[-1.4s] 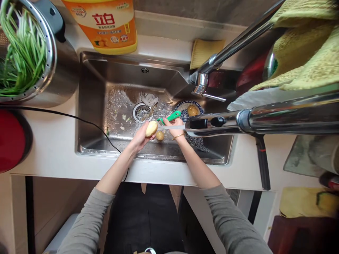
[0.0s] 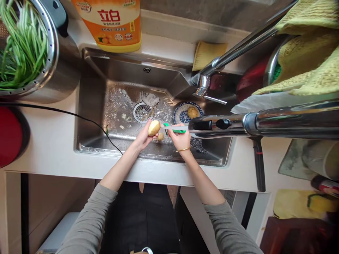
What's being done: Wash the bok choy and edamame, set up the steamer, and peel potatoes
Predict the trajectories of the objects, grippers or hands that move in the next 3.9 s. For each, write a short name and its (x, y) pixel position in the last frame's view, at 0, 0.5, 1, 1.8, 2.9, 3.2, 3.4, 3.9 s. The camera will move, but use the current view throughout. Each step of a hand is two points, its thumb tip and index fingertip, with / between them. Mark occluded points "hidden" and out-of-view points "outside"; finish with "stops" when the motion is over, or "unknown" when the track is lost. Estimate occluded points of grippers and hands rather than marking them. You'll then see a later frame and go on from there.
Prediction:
green vegetable peeler: (173, 129) (172, 126) (174, 126) (171, 119) (172, 125) (177, 127) (176, 126) (164, 127)
oval potato: (154, 128) (153, 130) (157, 128) (152, 132) (155, 133) (162, 133) (155, 131) (151, 134)
left hand: (152, 116)/(159, 124) (151, 119)/(157, 126) (153, 119)/(160, 125) (150, 122)/(156, 131) (155, 125)/(158, 131) (162, 123)/(166, 131) (155, 121)/(160, 131) (152, 123)/(153, 132)
right hand: (166, 128)/(170, 129) (166, 126)/(170, 127) (170, 125)/(171, 126) (162, 118)/(167, 119) (166, 124)/(168, 124) (178, 124)/(178, 124) (175, 123)/(176, 123) (158, 124)/(160, 127)

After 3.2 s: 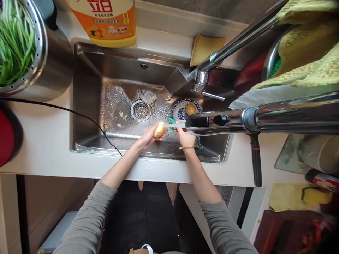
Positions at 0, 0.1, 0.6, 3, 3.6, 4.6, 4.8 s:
green vegetable peeler: (175, 124) (174, 124) (161, 125) (164, 116) (163, 121) (157, 126) (157, 127)
oval potato: (159, 131) (153, 129) (148, 132) (155, 128) (144, 134) (145, 132) (142, 132)
left hand: (159, 121)/(164, 128) (152, 119)/(158, 129) (149, 121)/(151, 130) (156, 124)/(158, 122) (141, 127)/(148, 129) (146, 121)/(149, 129) (141, 122)/(147, 127)
right hand: (176, 122)/(176, 121) (173, 120)/(174, 121) (155, 122)/(158, 124) (160, 115)/(157, 113) (159, 115)/(156, 119) (155, 122)/(155, 126) unknown

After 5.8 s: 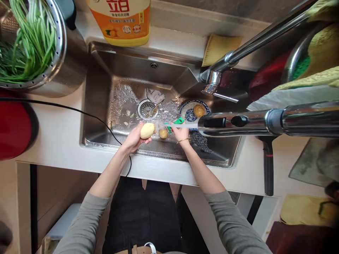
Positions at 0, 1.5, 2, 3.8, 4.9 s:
green vegetable peeler: (174, 124) (174, 119) (164, 123) hidden (189, 129)
oval potato: (147, 131) (147, 132) (147, 129) (169, 125) (161, 119)
left hand: (144, 119)/(152, 126) (148, 120)/(151, 129) (147, 122)/(145, 126) (175, 134)/(171, 111) (156, 107)/(165, 110)
right hand: (169, 119)/(171, 122) (166, 118)/(170, 121) (164, 119)/(164, 122) unknown

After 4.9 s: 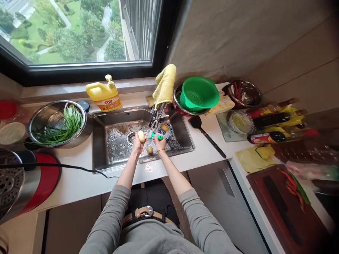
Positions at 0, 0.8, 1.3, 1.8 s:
green vegetable peeler: (156, 135) (157, 131) (167, 142) (254, 172)
oval potato: (141, 136) (142, 137) (161, 139) (263, 169)
left hand: (136, 131)/(142, 131) (140, 130)/(144, 134) (162, 143)/(163, 136) (262, 176)/(268, 167)
right hand: (153, 134)/(156, 134) (154, 132)/(155, 131) (164, 140)/(166, 140) (251, 166)/(248, 165)

